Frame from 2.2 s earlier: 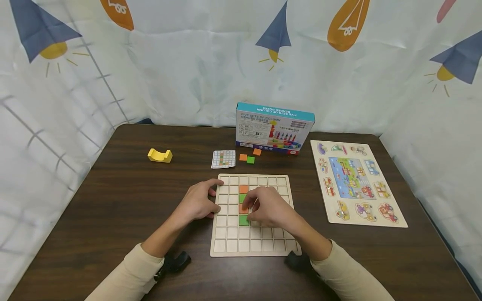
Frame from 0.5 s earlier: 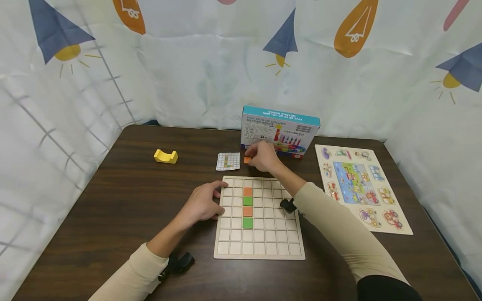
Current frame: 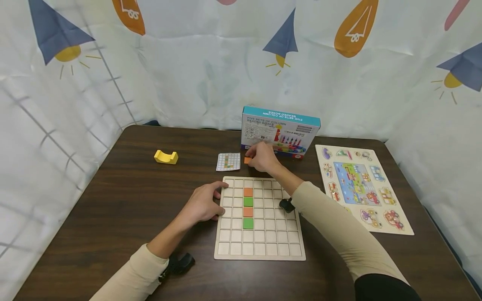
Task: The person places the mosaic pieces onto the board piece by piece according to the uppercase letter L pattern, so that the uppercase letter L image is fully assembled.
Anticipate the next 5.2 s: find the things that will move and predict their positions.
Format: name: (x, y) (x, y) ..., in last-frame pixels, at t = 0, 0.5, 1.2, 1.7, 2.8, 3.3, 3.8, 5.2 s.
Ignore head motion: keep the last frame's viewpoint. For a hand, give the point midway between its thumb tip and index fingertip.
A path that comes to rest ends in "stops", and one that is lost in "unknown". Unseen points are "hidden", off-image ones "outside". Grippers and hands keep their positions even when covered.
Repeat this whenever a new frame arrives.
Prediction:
orange square mosaic tile: (248, 160) (247, 160) (248, 161) (249, 165) (251, 177) (252, 184) (252, 193) (252, 221)
right hand: (240, 161) (239, 161) (240, 162) (241, 166) (243, 179) (244, 186) (244, 197) (245, 227)

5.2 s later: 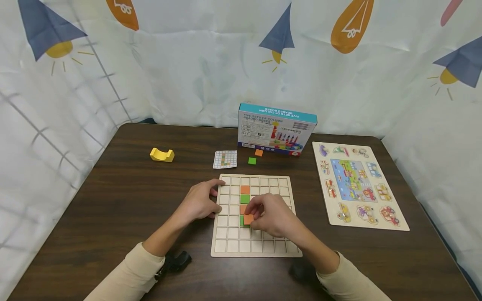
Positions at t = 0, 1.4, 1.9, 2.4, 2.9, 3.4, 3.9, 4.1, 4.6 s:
orange square mosaic tile: (249, 219) (245, 233) stops
right hand: (242, 225) (240, 239) (239, 238) (238, 234) (244, 220) (250, 194) (251, 170) (250, 165) (246, 162)

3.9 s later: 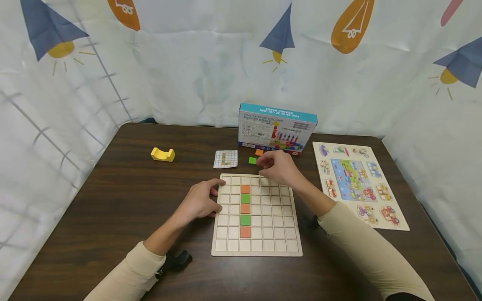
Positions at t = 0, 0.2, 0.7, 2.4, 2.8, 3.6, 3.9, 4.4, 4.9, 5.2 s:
green square mosaic tile: (252, 161) (252, 161) (253, 160) (253, 160) (254, 162) (255, 168) (255, 170) (257, 176) (259, 184) (258, 189)
right hand: (251, 170) (250, 165) (246, 161) (245, 162) (247, 163) (248, 169) (249, 172) (250, 178) (252, 186) (252, 191)

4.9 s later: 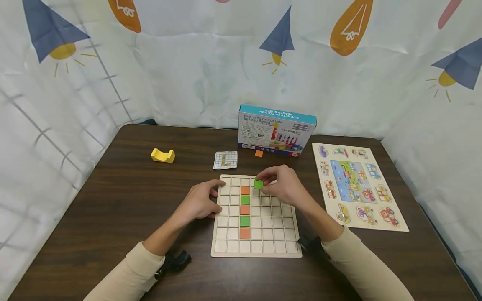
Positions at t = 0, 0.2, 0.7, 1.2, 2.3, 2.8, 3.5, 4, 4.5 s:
green square mosaic tile: (258, 185) (258, 190) (259, 196) (261, 206) (258, 226) (257, 232) stops
right hand: (252, 187) (252, 192) (253, 200) (256, 211) (254, 230) (252, 237) (251, 237) (250, 236) (254, 208)

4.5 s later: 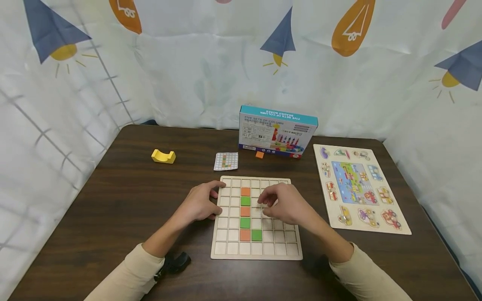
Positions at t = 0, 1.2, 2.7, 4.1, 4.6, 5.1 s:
orange square mosaic tile: (260, 155) (260, 155) (259, 161) (264, 168) (267, 179) (268, 195)
right hand: (255, 210) (254, 157) (252, 162) (257, 170) (259, 181) (261, 197)

